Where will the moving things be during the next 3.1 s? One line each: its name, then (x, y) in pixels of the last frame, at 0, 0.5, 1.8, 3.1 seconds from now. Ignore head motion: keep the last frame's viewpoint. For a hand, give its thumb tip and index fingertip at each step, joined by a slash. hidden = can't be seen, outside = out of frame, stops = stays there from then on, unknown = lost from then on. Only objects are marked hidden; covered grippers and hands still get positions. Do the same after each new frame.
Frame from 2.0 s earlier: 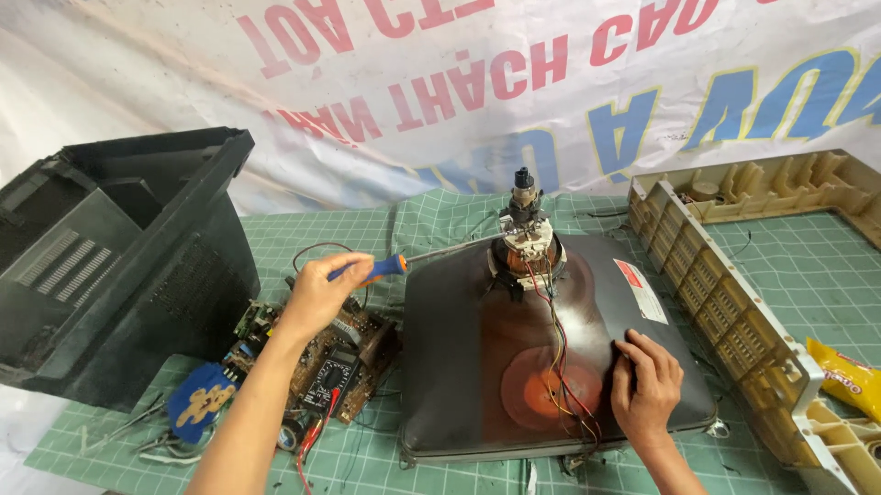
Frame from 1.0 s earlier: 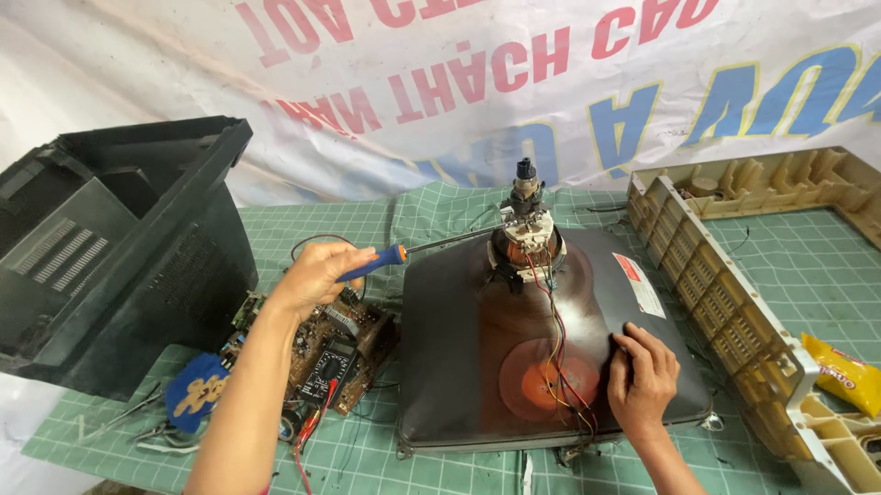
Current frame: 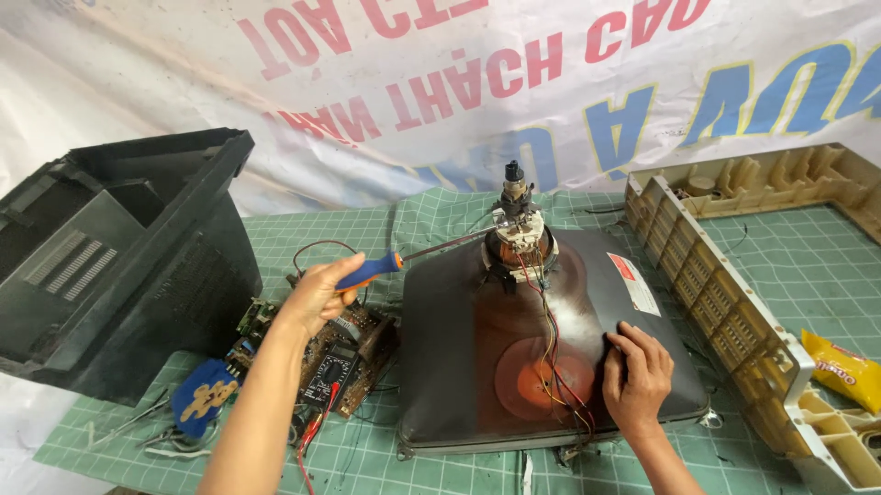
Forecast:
blue and orange screwdriver: (401, 260) (398, 263) (632, 424) (706, 481)
circuit board with multimeter: (317, 357) (317, 357) (317, 357) (300, 330)
left hand: (358, 257)/(366, 281) (348, 282)/(341, 268) (483, 437)/(483, 425) (373, 347)/(371, 331)
right hand: (614, 351)/(614, 337) (614, 351)/(614, 336) (605, 436)/(607, 407) (689, 481)/(694, 462)

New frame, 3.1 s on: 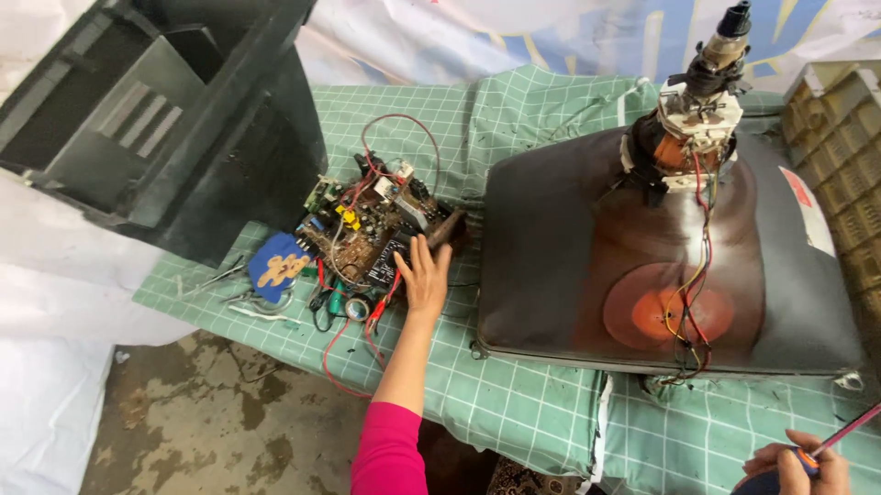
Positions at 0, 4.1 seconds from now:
left hand: (440, 262)/(441, 245) (373, 254)/(359, 252)

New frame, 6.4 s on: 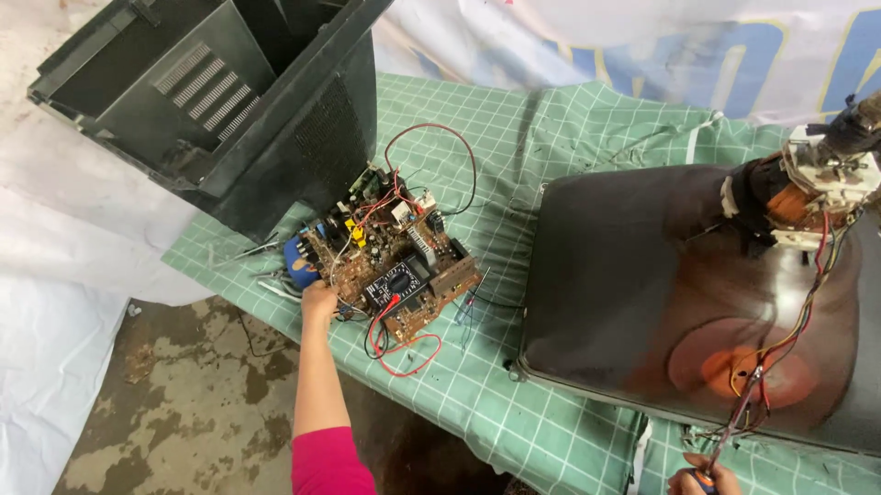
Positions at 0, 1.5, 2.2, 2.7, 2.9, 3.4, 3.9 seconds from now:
blue and orange screwdriver: (712, 465) outside outside outside (878, 494) outside outside
CRT picture tube: (709, 292) (742, 330) (809, 367) (776, 357) (776, 357) (693, 322) (685, 310)
circuit board with multimeter: (388, 261) (396, 285) stops
left hand: (335, 288)/(335, 289) (504, 337)/(508, 332) (522, 397)/(532, 429) (559, 457)/(552, 466) (474, 306)/(463, 290) (481, 256)/(484, 252) (472, 269)/(471, 270)
right hand: (684, 474)/(686, 457) outside outside (852, 470)/(864, 460) (839, 481)/(866, 473) outside outside

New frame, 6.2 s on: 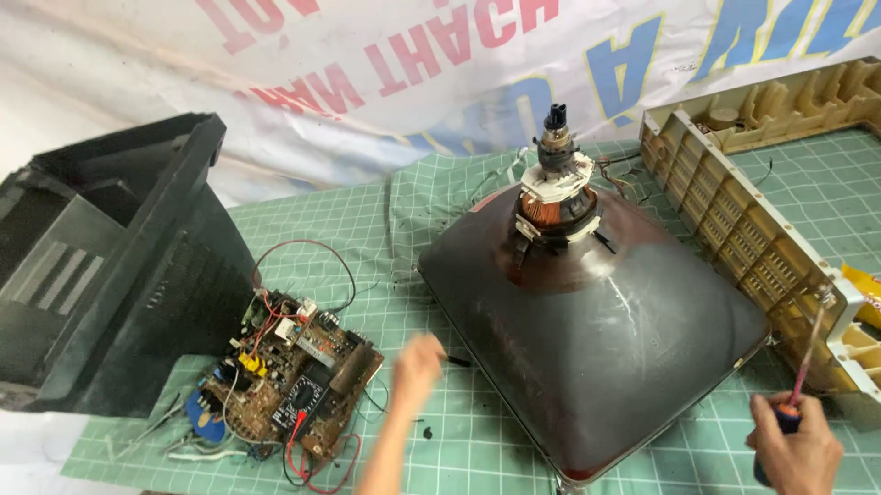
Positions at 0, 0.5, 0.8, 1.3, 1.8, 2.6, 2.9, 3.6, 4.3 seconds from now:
blue and orange screwdriver: (793, 403) (762, 409) (744, 412) (715, 418) (741, 399) (857, 297) outside (769, 400) (776, 394)
CRT picture tube: (585, 309) (576, 308) (571, 303) (558, 289) (556, 279) (548, 285) (554, 286) (562, 290) (561, 284)
beige TV front frame: (785, 220) (785, 220) (785, 220) (785, 220) (785, 220) outside outside (872, 206) (872, 206)
left hand: (433, 354)/(439, 352) (416, 267)/(422, 267) (415, 266)/(417, 272) (396, 305)/(400, 309) (395, 349)/(403, 348) (399, 373)/(404, 369) (401, 373)/(409, 379) stops

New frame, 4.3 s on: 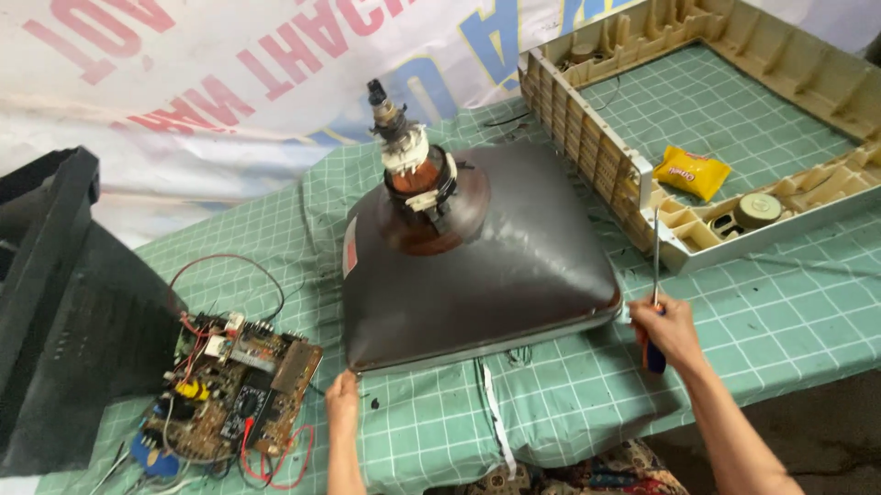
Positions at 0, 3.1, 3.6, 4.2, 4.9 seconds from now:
blue and orange screwdriver: (655, 302) (658, 295) (658, 295) (661, 300) (645, 247)
CRT picture tube: (475, 254) (488, 271) (480, 270) (488, 268) (488, 272)
left hand: (349, 374)/(357, 375) (374, 408)/(386, 405) (368, 405)/(382, 402) (373, 406)/(389, 406) (372, 408)/(388, 412)

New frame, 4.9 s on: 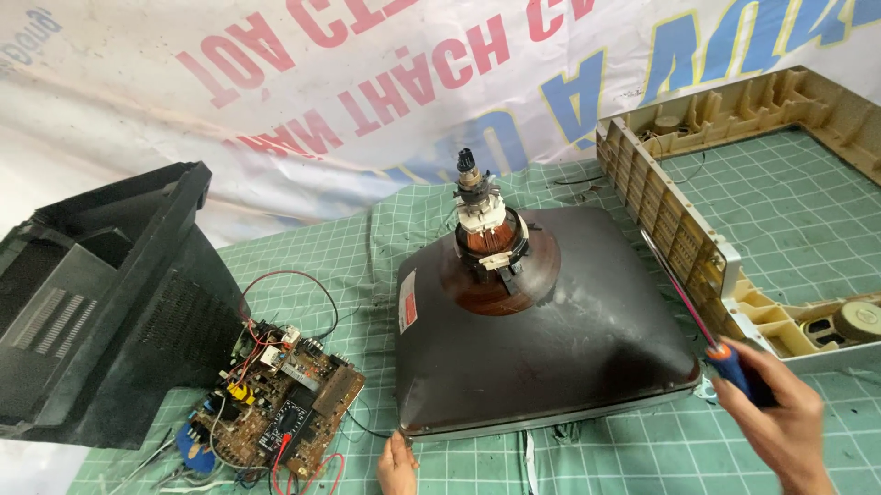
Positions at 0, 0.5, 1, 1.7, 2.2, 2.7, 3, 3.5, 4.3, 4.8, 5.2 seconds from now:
blue and orange screwdriver: (717, 349) (640, 231) (628, 210) (621, 188) (613, 189) (612, 175) (614, 176) (613, 172) stops
left hand: (395, 436)/(410, 442) (439, 359)/(401, 327) (497, 234)/(473, 187) (496, 231)/(480, 189) (491, 231)/(481, 196) stops
right hand: (713, 387)/(724, 342) (658, 264)/(659, 236) (646, 239)/(635, 211) (670, 214)/(645, 184) (633, 175)/(651, 214) (638, 189)/(650, 179) (627, 180)/(653, 174) (633, 176)/(639, 157) (638, 168)/(634, 147) (636, 182)/(623, 160) (624, 175)/(626, 158)

